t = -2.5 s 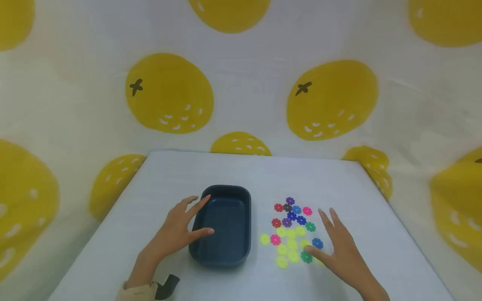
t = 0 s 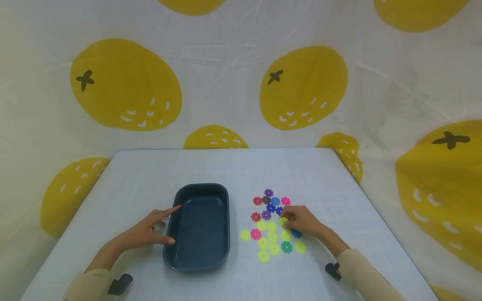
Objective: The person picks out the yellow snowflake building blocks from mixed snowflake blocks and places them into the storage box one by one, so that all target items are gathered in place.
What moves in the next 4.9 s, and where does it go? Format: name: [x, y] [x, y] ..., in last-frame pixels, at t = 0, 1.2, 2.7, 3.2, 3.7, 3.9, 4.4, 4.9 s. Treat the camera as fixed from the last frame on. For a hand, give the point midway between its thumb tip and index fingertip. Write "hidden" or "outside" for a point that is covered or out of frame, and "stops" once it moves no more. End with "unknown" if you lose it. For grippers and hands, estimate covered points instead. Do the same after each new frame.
yellow snowflake block: [283, 222] [274, 224] [241, 213] [231, 208] [223, 208] [219, 206] [210, 205] [202, 200]
right hand: [282, 224] [274, 222] [241, 211] [231, 206] [223, 206] [220, 203] [211, 204] [203, 198]

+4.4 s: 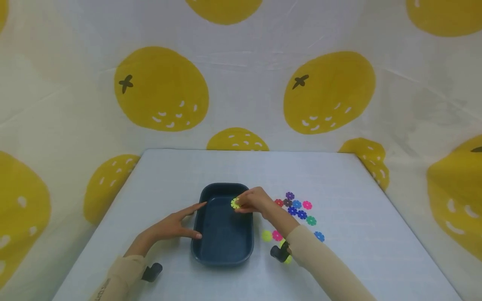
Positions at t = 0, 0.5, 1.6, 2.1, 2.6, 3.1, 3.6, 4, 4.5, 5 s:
yellow snowflake block: [235, 203] [228, 198] [216, 197] [216, 202] stops
right hand: [234, 202] [227, 196] [215, 197] [222, 202] [220, 201] [219, 201] [215, 200] [266, 223] [294, 251] [290, 257]

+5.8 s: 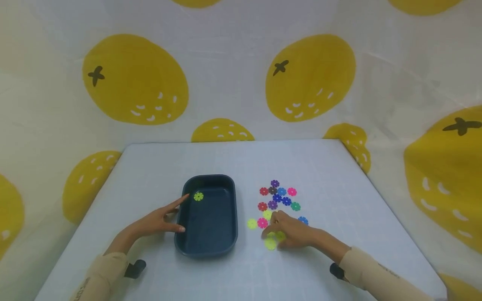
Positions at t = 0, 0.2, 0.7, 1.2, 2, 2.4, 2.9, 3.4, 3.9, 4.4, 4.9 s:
yellow snowflake block: [270, 244] [270, 244] [270, 244] [272, 244] [274, 241] [275, 239] [274, 238] [272, 240] [269, 232] [265, 229] [256, 226]
right hand: [269, 245] [268, 246] [269, 246] [270, 246] [270, 244] [274, 242] [273, 240] [271, 242] [266, 233] [263, 230] [254, 226]

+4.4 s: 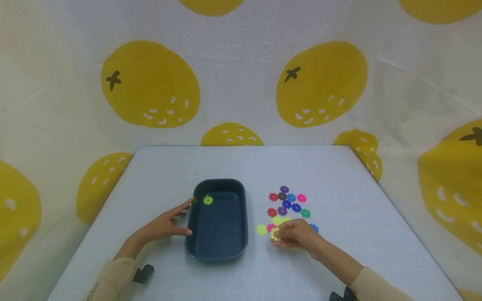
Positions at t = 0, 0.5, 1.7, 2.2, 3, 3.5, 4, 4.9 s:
yellow snowflake block: [276, 234] [267, 232] [238, 217] [226, 215] [214, 208] [208, 203] [203, 199] [205, 207]
right hand: [274, 236] [264, 231] [235, 217] [223, 215] [210, 210] [205, 204] [200, 200] [205, 205]

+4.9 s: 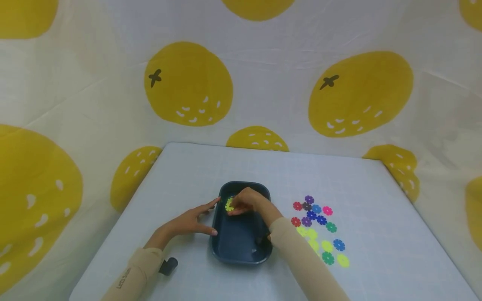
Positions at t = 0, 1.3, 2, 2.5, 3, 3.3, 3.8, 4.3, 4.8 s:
right hand: [230, 206] [234, 209] [229, 191] [276, 202] [287, 242] stops

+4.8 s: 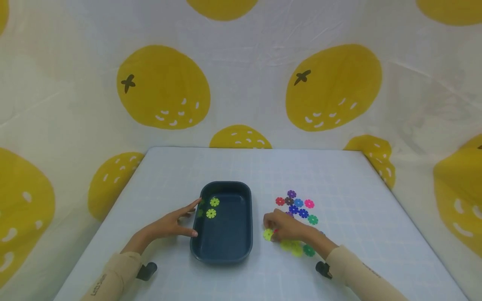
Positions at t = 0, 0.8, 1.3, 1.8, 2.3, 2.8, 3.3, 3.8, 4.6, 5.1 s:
yellow snowflake block: [268, 234] [272, 233] [274, 232] [275, 231] [276, 232] [274, 225] [270, 218] [265, 212] [261, 212] [256, 211]
right hand: [266, 238] [268, 235] [272, 235] [274, 234] [276, 233] [273, 225] [268, 217] [263, 211] [259, 211] [254, 211]

